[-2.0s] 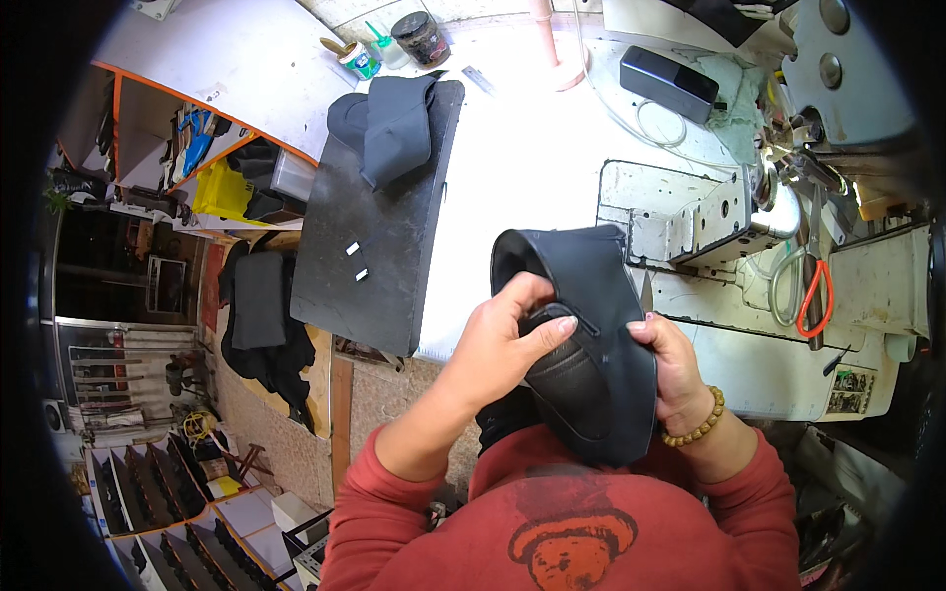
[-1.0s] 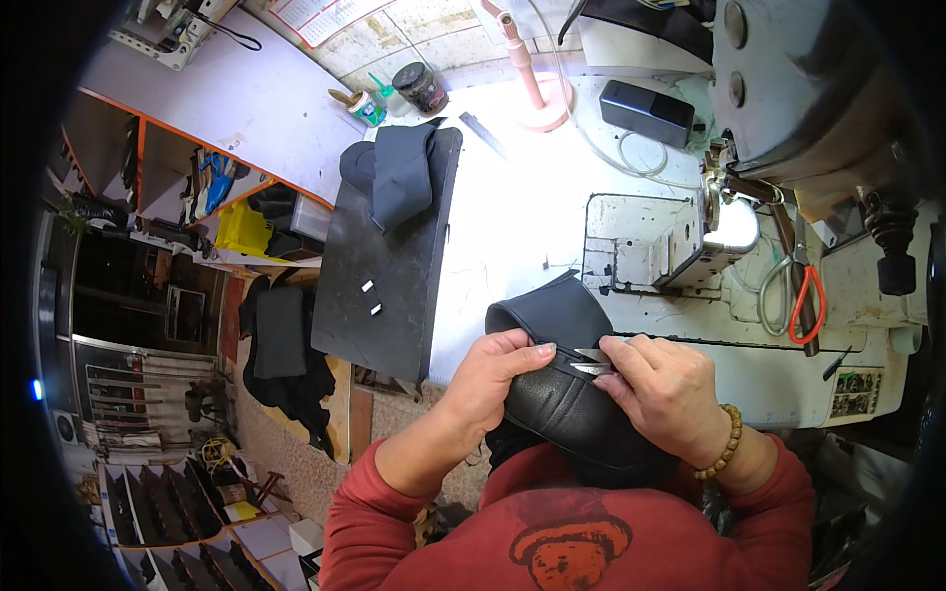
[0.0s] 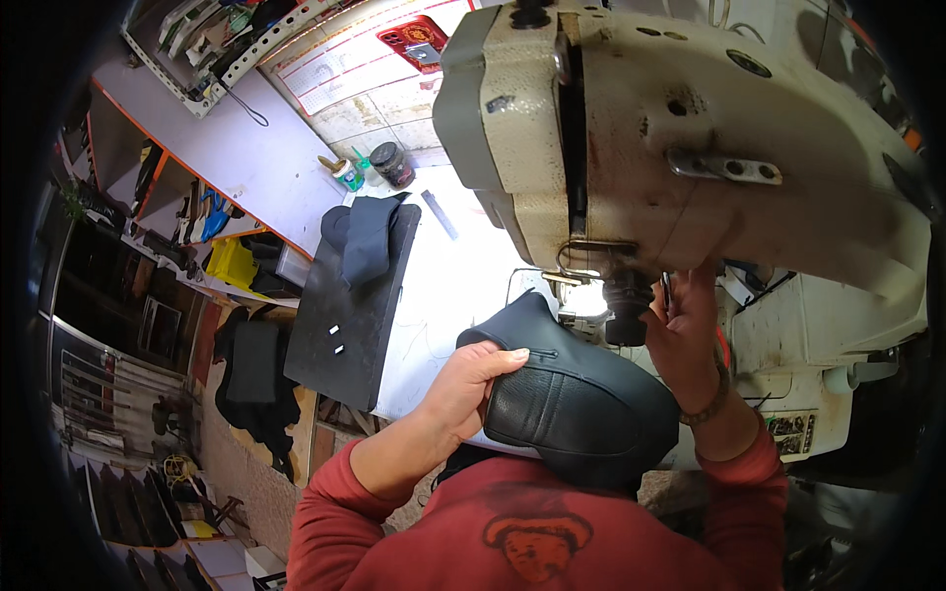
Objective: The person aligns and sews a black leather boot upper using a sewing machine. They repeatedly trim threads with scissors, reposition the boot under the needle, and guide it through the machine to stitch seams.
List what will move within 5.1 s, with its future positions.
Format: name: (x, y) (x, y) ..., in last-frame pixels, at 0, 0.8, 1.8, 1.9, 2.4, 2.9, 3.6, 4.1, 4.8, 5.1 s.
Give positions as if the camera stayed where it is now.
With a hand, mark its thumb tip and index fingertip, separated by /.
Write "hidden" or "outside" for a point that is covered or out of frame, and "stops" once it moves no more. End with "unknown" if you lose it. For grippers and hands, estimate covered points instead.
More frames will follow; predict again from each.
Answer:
black leather boot upper: (569, 392) (554, 378) (534, 367) (535, 366) (535, 367) (532, 367) stops
small metal thread snips: (667, 291) (604, 380) (570, 355) (570, 355) (568, 355) (566, 355) (565, 362) (564, 361) (565, 364) (556, 367)
left hand: (521, 348)/(540, 362) (527, 346)/(542, 348) (524, 343)/(539, 338) (524, 340)/(540, 339) (522, 340)/(538, 338) (520, 342)/(534, 339) (521, 349)/(533, 348) (520, 345)/(531, 352) (520, 347)/(527, 350) (521, 353)/(537, 350)
right hand: (620, 303)/(668, 224) (591, 410)/(611, 369) (575, 379)/(576, 354) (574, 379)/(574, 353) (571, 379)/(574, 353) (571, 380)/(574, 351) (571, 377)/(572, 360) (567, 383)/(574, 353) (572, 386)/(570, 352) (576, 389)/(570, 357)

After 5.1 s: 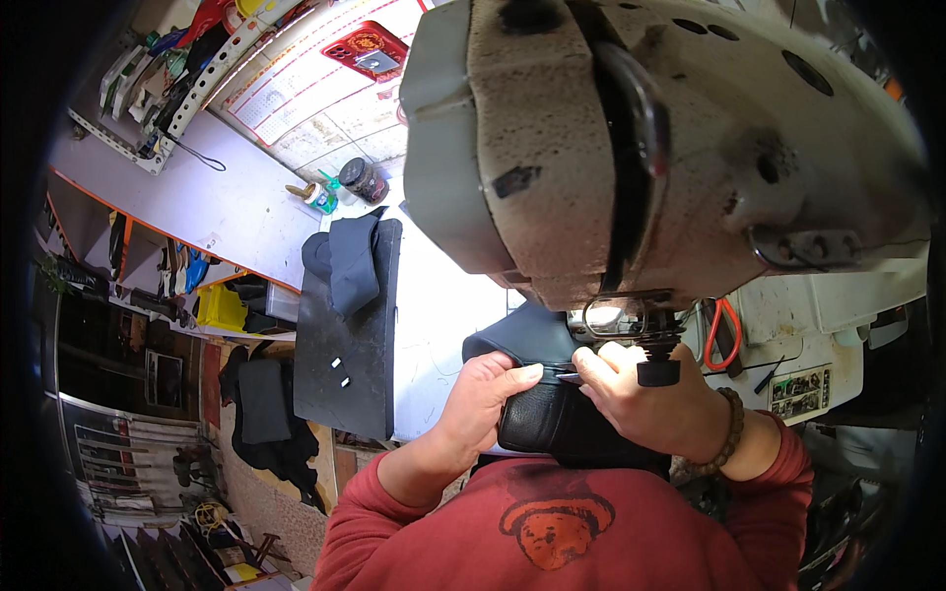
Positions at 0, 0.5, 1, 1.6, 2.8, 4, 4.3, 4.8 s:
black leather boot upper: (550, 389) (551, 390) (551, 390) (551, 389) (548, 393) (486, 360) (476, 375) (492, 400)
small metal thread snips: (573, 377) (576, 374) (581, 374) (570, 379) (585, 366) (559, 365) (504, 400) (541, 378)
left hand: (535, 369)/(550, 362) (532, 367)/(548, 371) (534, 367)/(546, 368) (535, 373)/(550, 368) (530, 373)/(549, 369) (455, 419)/(460, 415) (466, 436)/(480, 429) (497, 443)/(499, 452)
right hand: (597, 396)/(586, 365) (583, 391)/(582, 365) (592, 395)/(588, 361) (603, 388)/(601, 385) (584, 393)/(584, 354) (535, 367)/(544, 363) (499, 414)/(501, 396) (518, 400)/(523, 407)

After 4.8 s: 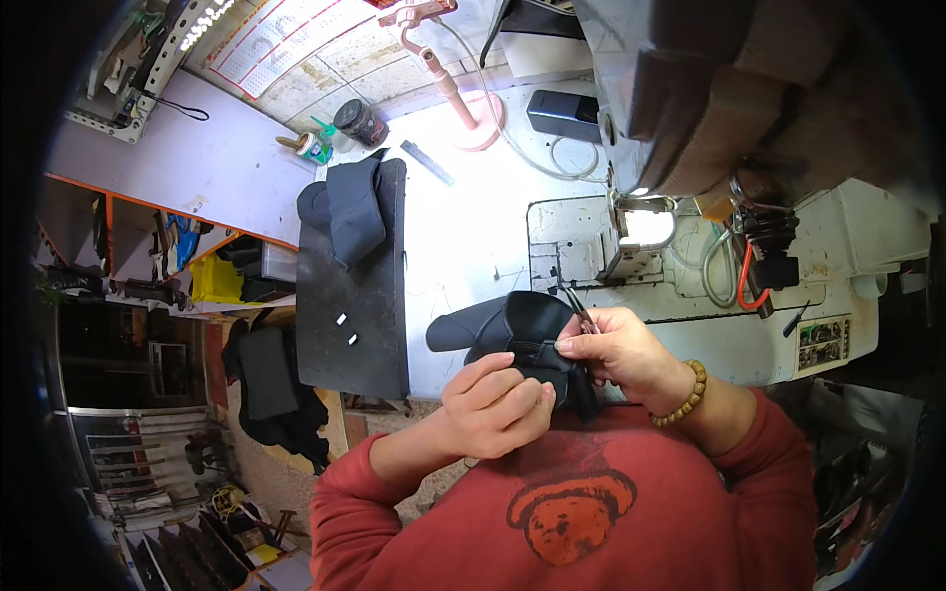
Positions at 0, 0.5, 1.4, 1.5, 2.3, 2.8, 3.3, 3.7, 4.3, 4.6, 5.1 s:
black leather boot upper: (529, 343) (561, 330) (562, 327) (561, 329) (553, 327) (552, 328) (556, 330) (555, 330) (539, 330) (547, 334) (564, 387)
small metal thread snips: (582, 315) (625, 334) (597, 369) (594, 370) (592, 369) (592, 377) (591, 375) (588, 377) (585, 337) (585, 323) (594, 344)
left hand: (538, 392)/(542, 403) (555, 383)/(551, 395) (559, 385)/(557, 388) (562, 387)/(560, 390) (553, 383)/(549, 392) (546, 384)/(541, 396) (555, 390)/(554, 396) (560, 400)/(560, 400) (544, 394)/(546, 402) (546, 396)/(548, 403) (534, 350)/(526, 326)
right hand: (558, 341)/(564, 349) (619, 351)/(632, 321) (620, 378)/(619, 370) (621, 379)/(617, 369) (614, 377)/(615, 371) (599, 376)/(618, 395) (597, 375)/(618, 388) (593, 381)/(612, 388) (572, 359)/(574, 341) (570, 354)/(579, 348) (591, 356)/(592, 331)

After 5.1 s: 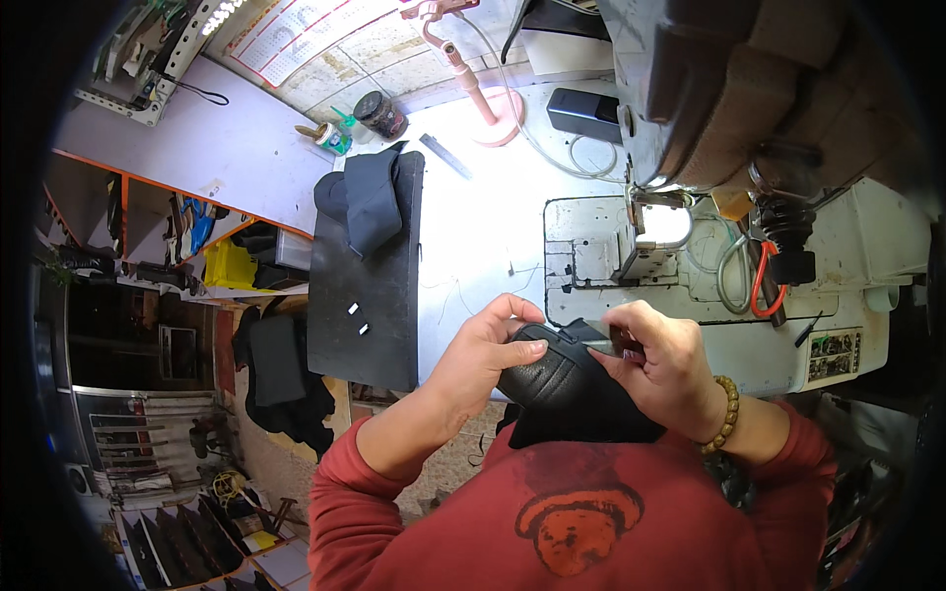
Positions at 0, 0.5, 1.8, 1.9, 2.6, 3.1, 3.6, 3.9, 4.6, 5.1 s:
black leather boot upper: (573, 384) (575, 381) (597, 368) (595, 365) (563, 305) (588, 346) (579, 335) (569, 318) (589, 361) (596, 377)
small metal thread snips: (606, 341) (597, 330) (618, 297) (611, 310) (593, 321) (645, 318) (607, 321) (590, 331) (619, 327) (615, 289)
left hand: (545, 345)/(538, 321) (557, 354)/(549, 321) (568, 338)/(563, 313) (567, 339)/(562, 314) (572, 351)/(564, 334) (557, 334)/(544, 305) (566, 345)/(551, 314) (570, 353)/(562, 333) (551, 325)/(540, 301) (561, 329)/(554, 313)
right hand: (602, 354)/(605, 328) (585, 352)/(593, 333) (592, 331)/(593, 325) (593, 333)/(596, 334) (593, 333)/(598, 333) (615, 337)/(616, 340) (595, 330)/(600, 330) (595, 340)/(603, 333) (605, 332)/(601, 305) (590, 326)/(587, 301)

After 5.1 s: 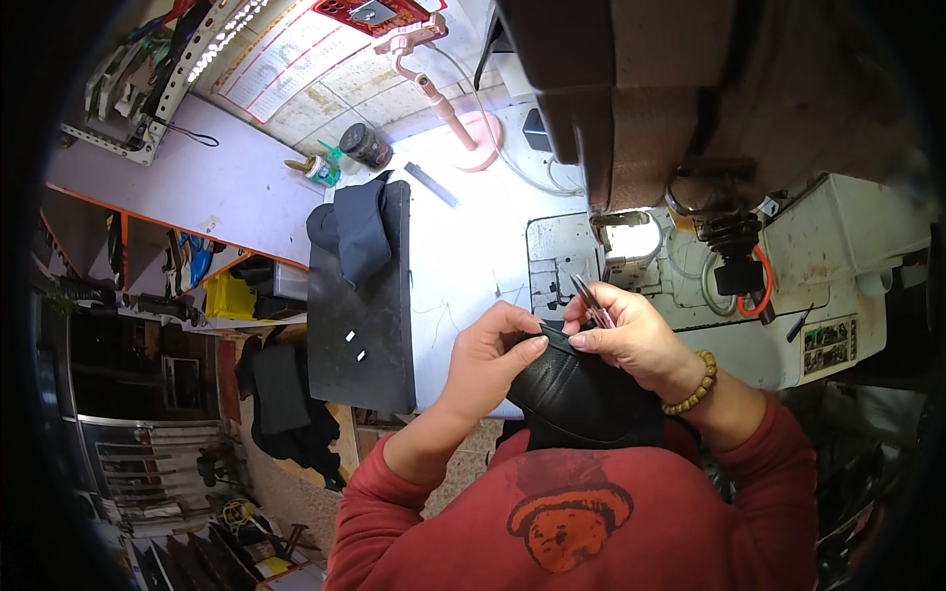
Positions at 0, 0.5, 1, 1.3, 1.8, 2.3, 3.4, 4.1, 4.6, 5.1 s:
black leather boot upper: (579, 390) (584, 404) (587, 411) (584, 404) (580, 403) (584, 404) (570, 399) (580, 384) stops
small metal thread snips: (593, 304) (595, 306) (599, 306) (600, 305) (601, 306) (605, 309) (600, 307) (598, 350) (596, 350) (589, 352)
left hand: (543, 346)/(534, 331) (539, 358)/(545, 351) (553, 364)/(554, 362) (540, 348)/(543, 348) (546, 350)/(544, 321) (553, 353)/(551, 346) (545, 330)/(544, 337) (557, 337)/(566, 349) stops
right hand: (570, 341)/(566, 318) (571, 340)/(574, 326) (578, 342)/(576, 332) (583, 341)/(579, 327) (584, 345)/(579, 328) (583, 345)/(580, 332) (579, 342)/(574, 330) (598, 368)/(609, 341) stops

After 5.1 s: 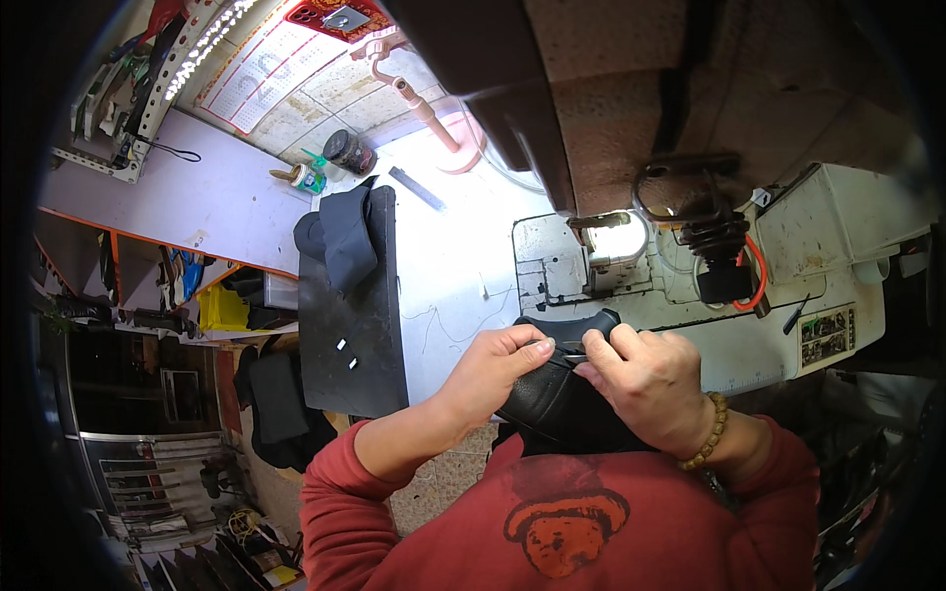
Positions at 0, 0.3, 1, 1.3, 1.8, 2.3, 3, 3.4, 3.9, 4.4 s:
right hand: (588, 371)/(595, 347) (580, 370)/(592, 346) (586, 369)/(590, 340) (584, 369)/(588, 341) (592, 370)/(586, 342) (573, 358)/(581, 325) (584, 370)/(587, 342) stops

